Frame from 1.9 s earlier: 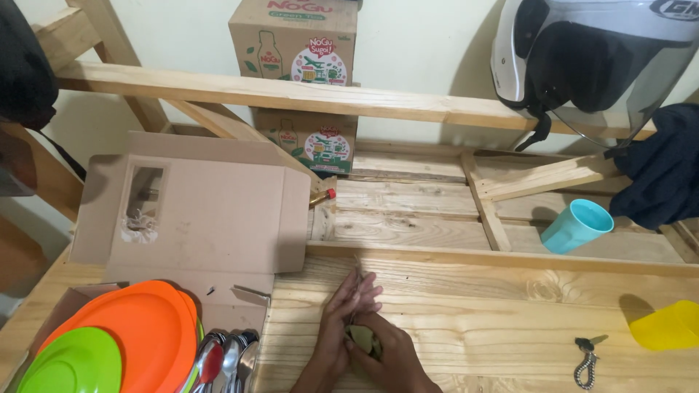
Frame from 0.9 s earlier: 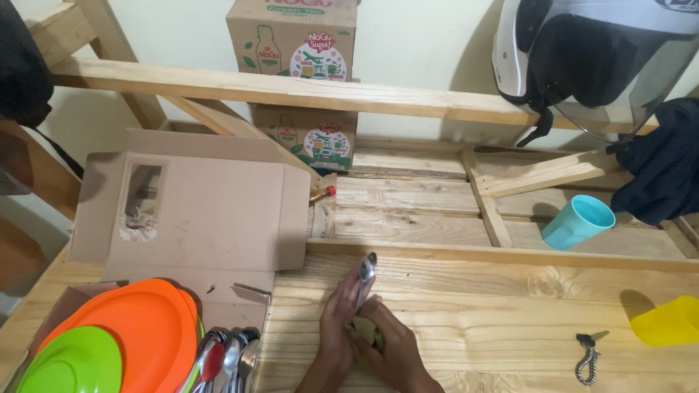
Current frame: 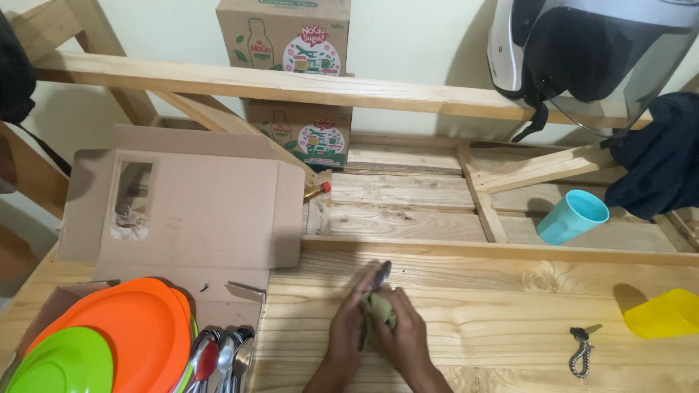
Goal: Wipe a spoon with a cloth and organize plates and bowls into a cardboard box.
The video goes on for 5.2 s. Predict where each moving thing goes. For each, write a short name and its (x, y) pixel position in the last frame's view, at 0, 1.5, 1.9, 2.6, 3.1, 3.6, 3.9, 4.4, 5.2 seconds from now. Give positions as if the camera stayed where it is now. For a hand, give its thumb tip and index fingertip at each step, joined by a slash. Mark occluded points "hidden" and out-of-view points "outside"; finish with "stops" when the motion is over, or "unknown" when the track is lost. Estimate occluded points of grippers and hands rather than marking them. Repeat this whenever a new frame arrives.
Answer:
metal spoon: (376, 290) (385, 314) (388, 312) (385, 302) (394, 309) (386, 302) hidden hidden (394, 310)
green cloth with black trim: (381, 312) (405, 299) (412, 297) (409, 310) (412, 324) (396, 337) (411, 332) (401, 339) (388, 348)
left hand: (351, 286)/(372, 273) (379, 339)/(387, 287) (384, 345)/(394, 286) (386, 317)/(389, 283) (394, 317)/(393, 300) (386, 307)/(375, 296) (399, 328)/(391, 314) (397, 318)/(384, 305) (389, 310)/(377, 296)
right hand: (373, 312)/(376, 295) (397, 292)/(406, 281) (408, 293)/(417, 279) (407, 286)/(415, 277) (421, 282)/(403, 291) (403, 291)/(389, 300) (417, 293)/(401, 293) (402, 288)/(385, 299) (388, 302)/(383, 303)

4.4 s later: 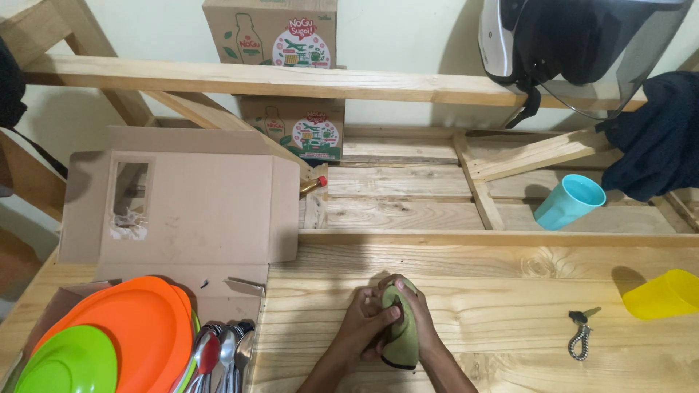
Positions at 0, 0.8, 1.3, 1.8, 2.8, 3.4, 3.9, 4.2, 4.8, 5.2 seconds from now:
metal spoon: hidden (392, 301) (378, 295) (364, 289) (362, 294) (323, 294) (338, 295) (359, 295) (374, 333) (381, 331)
green cloth with black trim: (400, 329) (388, 338) (397, 335) (373, 350) (367, 328) (356, 339) (360, 337) (371, 320) (394, 299) (397, 304)
left hand: (395, 309)/(383, 295) (387, 301)/(376, 287) (392, 306)/(382, 290) (363, 287)/(371, 271) (358, 285)/(365, 280) (306, 268)/(314, 257) (328, 273)/(338, 258) (351, 280)/(371, 271) (380, 311)/(387, 284) (376, 306)/(389, 281)
right hand: (400, 279)/(384, 290) (386, 293)/(382, 294) (399, 284)/(388, 288) (374, 303)/(362, 299) (356, 313)/(363, 299) (339, 336)/(345, 320) (342, 329)/(350, 313) (357, 312)/(363, 296) (385, 292)/(392, 283) (390, 287)/(399, 277)

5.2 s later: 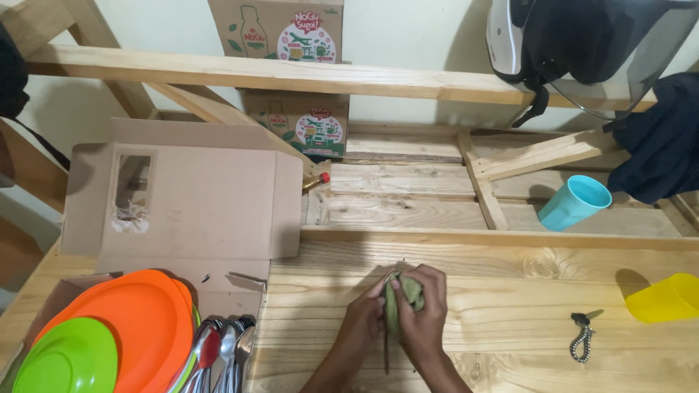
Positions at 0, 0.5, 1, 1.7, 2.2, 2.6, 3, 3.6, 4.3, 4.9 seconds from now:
metal spoon: (386, 327) (373, 304) (370, 307) (372, 304) (354, 293) (339, 300) (342, 293) (348, 309) (347, 317) (342, 318)
green cloth with black trim: (402, 300) (409, 297) (400, 299) (399, 305) (367, 325) (352, 350) (381, 313) stops
left hand: (380, 302)/(393, 278) (381, 296)/(373, 263) (384, 302)/(391, 294) (373, 294)/(387, 278) (349, 277)/(361, 264) (340, 273)/(340, 248) (347, 274)/(342, 251) (348, 278)/(348, 257) (352, 278)/(354, 267) (349, 278)/(351, 269)
right hand: (396, 283)/(404, 274) (421, 278)/(426, 273) (385, 293)/(393, 283) (383, 294)/(390, 288) (350, 319)/(359, 305) (338, 356)/(339, 340) (365, 310)/(369, 307) (374, 308)/(377, 302) stops

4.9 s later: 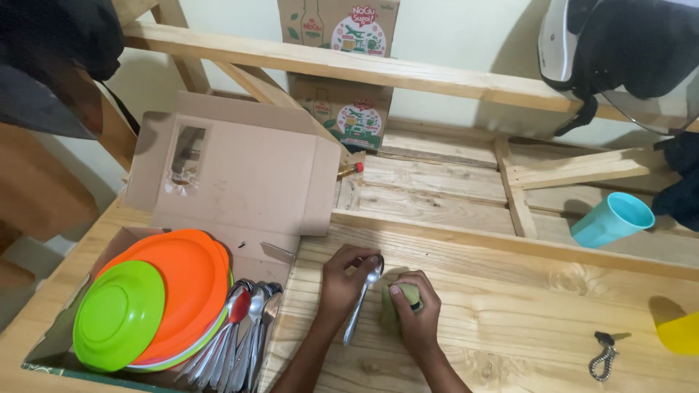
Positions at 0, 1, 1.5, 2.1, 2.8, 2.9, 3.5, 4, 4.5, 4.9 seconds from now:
metal spoon: (363, 297) (292, 306) (254, 309) (243, 330) hidden hidden hidden hidden hidden hidden
green cloth with black trim: (400, 302) (368, 281) (361, 284) (360, 284) (390, 282) (400, 281) (392, 280) (396, 285) (397, 292) (388, 282)
left hand: (374, 261)/(376, 252) (291, 262)/(297, 252) (255, 267)/(258, 258) (242, 290)/(247, 283) (357, 269)/(352, 254) (389, 269)/(374, 239) (376, 256)/(377, 250) (380, 263)/(377, 254) (382, 269)/(383, 262) (368, 260)/(371, 253)
right hand: (393, 288)/(397, 287) (367, 259)/(365, 258) (358, 262)/(355, 262) (357, 261)/(355, 262) (394, 252)/(386, 250) (405, 251)/(398, 247) (427, 271)/(425, 252) (430, 271)/(429, 256) (439, 290)/(438, 272) (406, 269)/(409, 251)

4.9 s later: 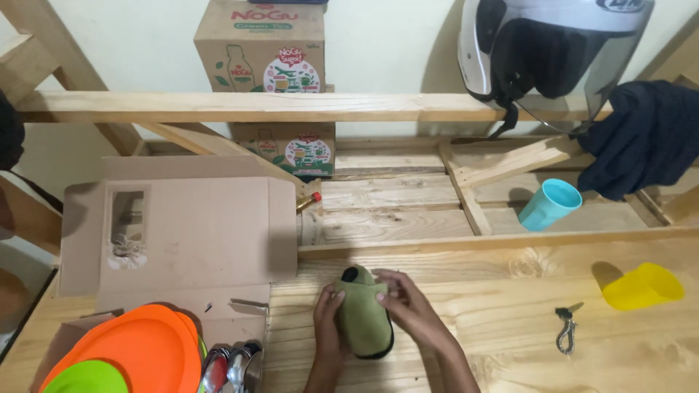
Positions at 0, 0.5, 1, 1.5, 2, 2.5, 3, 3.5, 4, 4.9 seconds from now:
green cloth with black trim: (364, 312) (373, 308) (383, 303) (401, 306) (373, 312) (361, 305) (370, 307) (374, 296) (363, 324) (366, 330)
left hand: (340, 294)/(342, 285) (375, 304)/(343, 273) (366, 296)/(359, 296) (383, 311)/(371, 286) (334, 290)/(315, 268) (385, 337)/(380, 327) (338, 285)/(333, 276) (329, 292)/(337, 280) (312, 299)/(321, 284) (335, 292)/(333, 283)
right hand: (378, 296)/(378, 276) (374, 289)/(369, 278) (397, 271)/(385, 272) (421, 267)/(415, 282) (428, 270)/(432, 255) (430, 277)/(426, 259) (412, 280)/(431, 289) (418, 282)/(424, 276) (407, 299)/(415, 306) (460, 325)/(450, 333)

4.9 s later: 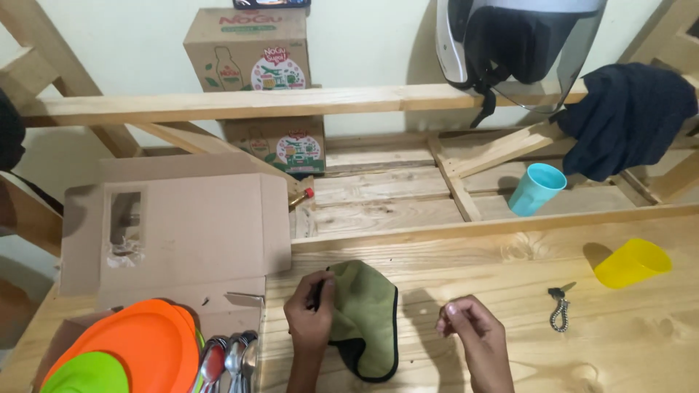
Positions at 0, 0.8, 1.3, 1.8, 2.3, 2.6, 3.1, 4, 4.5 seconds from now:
green cloth with black trim: (362, 317) (357, 309) (363, 295) (362, 283) (374, 280) (371, 273) (381, 295) (372, 272) (377, 274)
left hand: (331, 282)/(329, 273) (322, 280)/(319, 271) (306, 275)/(304, 264) (308, 273)/(299, 259) (311, 274)/(301, 264) (316, 275)/(307, 257) (313, 279)/(308, 279) (318, 276)/(313, 259) (322, 280)/(318, 266)
right hand: (452, 307)/(443, 316) (370, 292)/(390, 279) (404, 264)/(409, 260) (421, 268)/(423, 250) (442, 257)/(446, 243) (431, 262)/(438, 241) (447, 262)/(455, 244) (434, 260)/(438, 243) (440, 258)/(439, 248)

